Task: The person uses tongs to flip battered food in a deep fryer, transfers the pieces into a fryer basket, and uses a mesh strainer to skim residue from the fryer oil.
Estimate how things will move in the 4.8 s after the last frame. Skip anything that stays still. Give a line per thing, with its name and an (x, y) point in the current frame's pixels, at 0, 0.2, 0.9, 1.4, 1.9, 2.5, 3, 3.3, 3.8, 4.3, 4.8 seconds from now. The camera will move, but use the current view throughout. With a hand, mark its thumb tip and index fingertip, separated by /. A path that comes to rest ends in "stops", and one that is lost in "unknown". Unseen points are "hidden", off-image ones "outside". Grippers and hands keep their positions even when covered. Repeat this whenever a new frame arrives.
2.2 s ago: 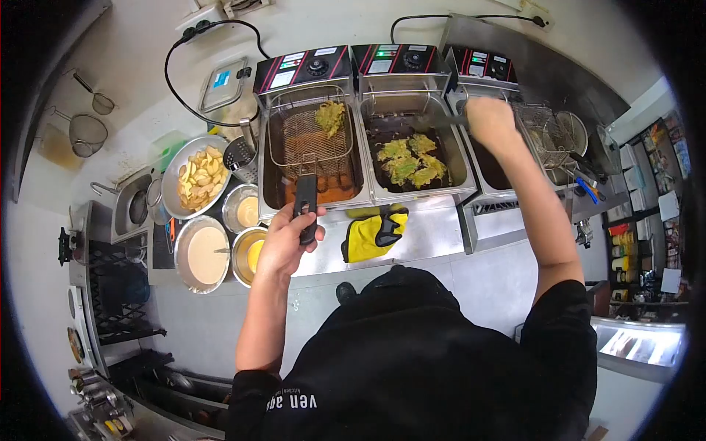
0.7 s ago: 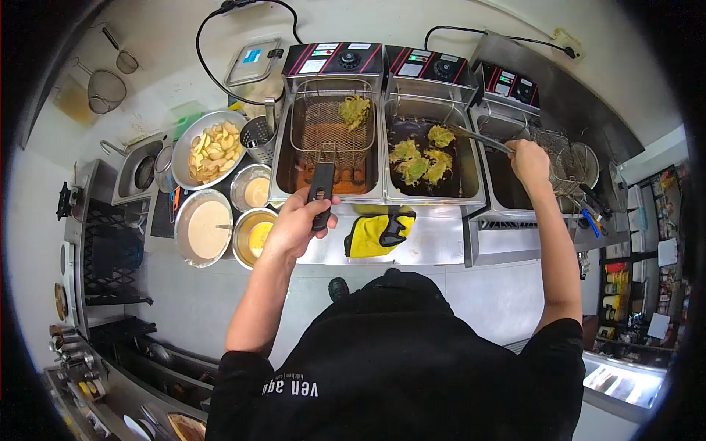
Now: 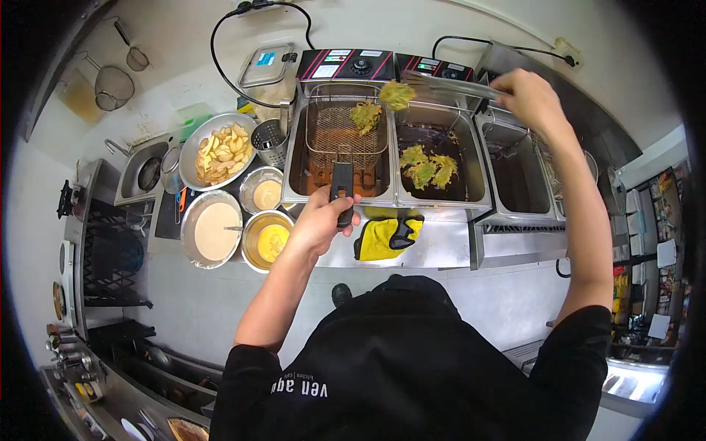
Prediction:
metal tongs: (452, 86) (403, 85) (456, 112) (475, 182) (474, 176) (483, 160) (496, 166) (499, 169) (471, 119) (388, 102) (456, 115)
wire fryer basket with black handle: (346, 128) (346, 128) (354, 128) (364, 126) (359, 127) (354, 126) (351, 123) (348, 123) (344, 124) (338, 125) (350, 126)
battered green fritter: (396, 96) (358, 103) (352, 111) stops
battered green fritter: (414, 159) (414, 159) (414, 159) (437, 161) (436, 154) (434, 149) (453, 150) (458, 151) (406, 97) (348, 113) (362, 115)
right hand: (502, 100)/(494, 87) (450, 84)/(448, 78) (496, 117)/(499, 119) (499, 195)/(499, 199) (493, 188)/(496, 194) (517, 185)/(512, 173) (534, 200)/(531, 183) (541, 202)/(537, 188) (521, 146)/(518, 135) (421, 94)/(420, 89) (495, 122)/(500, 125)

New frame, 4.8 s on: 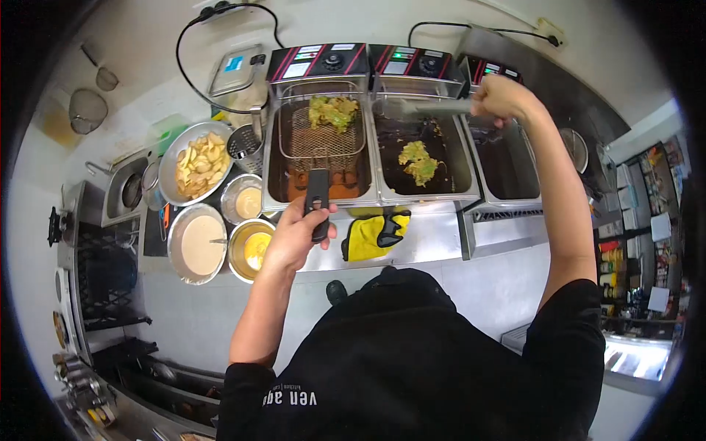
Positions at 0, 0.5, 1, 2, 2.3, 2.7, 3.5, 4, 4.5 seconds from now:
metal tongs: (436, 107) (467, 164) (459, 155) (458, 145) (455, 156) (461, 146) (487, 176) (462, 100) (371, 114)
battered green fritter: (418, 162) (418, 162) (418, 162) (418, 162) (415, 154) (421, 139) (441, 159) (374, 86) (321, 117)
right hand: (478, 111)/(484, 114) (493, 174)/(498, 180) (483, 162)/(491, 168) (491, 151)/(489, 152) (479, 160)/(480, 164) (495, 158)/(493, 152) (534, 200)/(527, 186) (512, 130)/(509, 117) (411, 126)/(409, 115)

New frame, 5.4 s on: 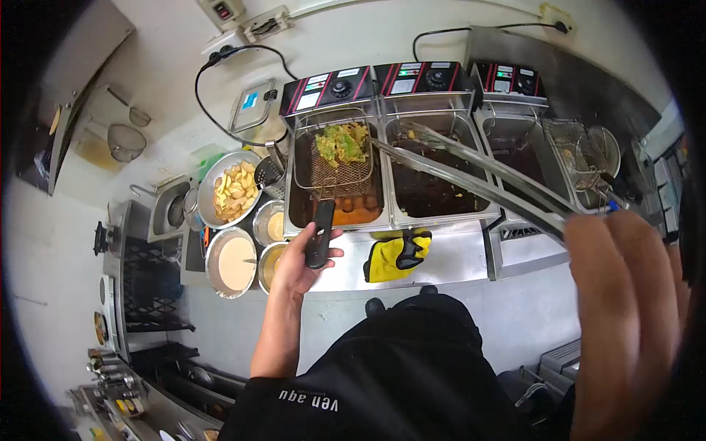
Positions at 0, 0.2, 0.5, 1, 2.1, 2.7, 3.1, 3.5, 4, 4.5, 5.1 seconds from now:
metal tongs: (485, 180) (512, 195) (511, 232) (551, 216) (609, 222) (587, 204) (591, 201) (594, 206) stops
round long-handled mesh strainer: (600, 152) (600, 152) (600, 152) (600, 152) (600, 152) (600, 152) (600, 152) (600, 152) (603, 154) (618, 151) (667, 167)
left hand: (309, 224)/(327, 223) (307, 219)/(326, 219) (304, 222)/(315, 221) (333, 230)/(309, 209) unknown
right hand: (565, 262)/(551, 208) (573, 263)/(560, 216) (597, 267)/(590, 228) (619, 243)/(615, 217) (634, 238)/(634, 231) (601, 208)/(600, 212) (604, 205)/(607, 196) (608, 225)/(609, 220) (606, 236)/(597, 241) (611, 237)/(608, 241) (640, 270)/(635, 271)

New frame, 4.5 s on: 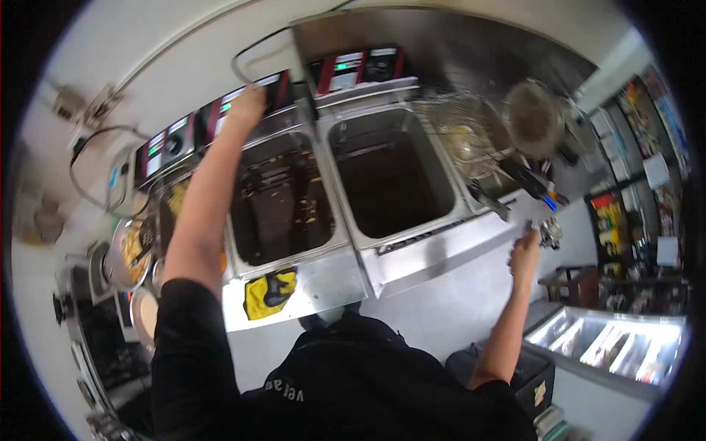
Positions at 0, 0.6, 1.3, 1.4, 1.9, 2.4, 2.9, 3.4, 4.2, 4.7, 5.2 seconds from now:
round long-handled mesh strainer: (533, 119) (609, 140) (628, 131) (625, 116) (584, 19) (432, 63) (443, 113) (442, 123) (387, 145) (389, 165) (375, 160)
fryer control head with heating element: (245, 107) (245, 107) (245, 107) (245, 107) (245, 107) (245, 107) (247, 105) (242, 105) (232, 97) (244, 110) (215, 72)
left hand: (262, 98)/(259, 94) (268, 80)/(244, 77) unknown
right hand: (525, 233)/(522, 237) (558, 295)/(550, 294) (497, 365)/(489, 360) (481, 380)/(474, 369) (452, 368)/(445, 356) (477, 292)/(466, 289) (507, 282)/(500, 274) (505, 298)/(501, 290) (487, 313)/(485, 304) (481, 318)/(480, 310) (481, 319)/(480, 309)

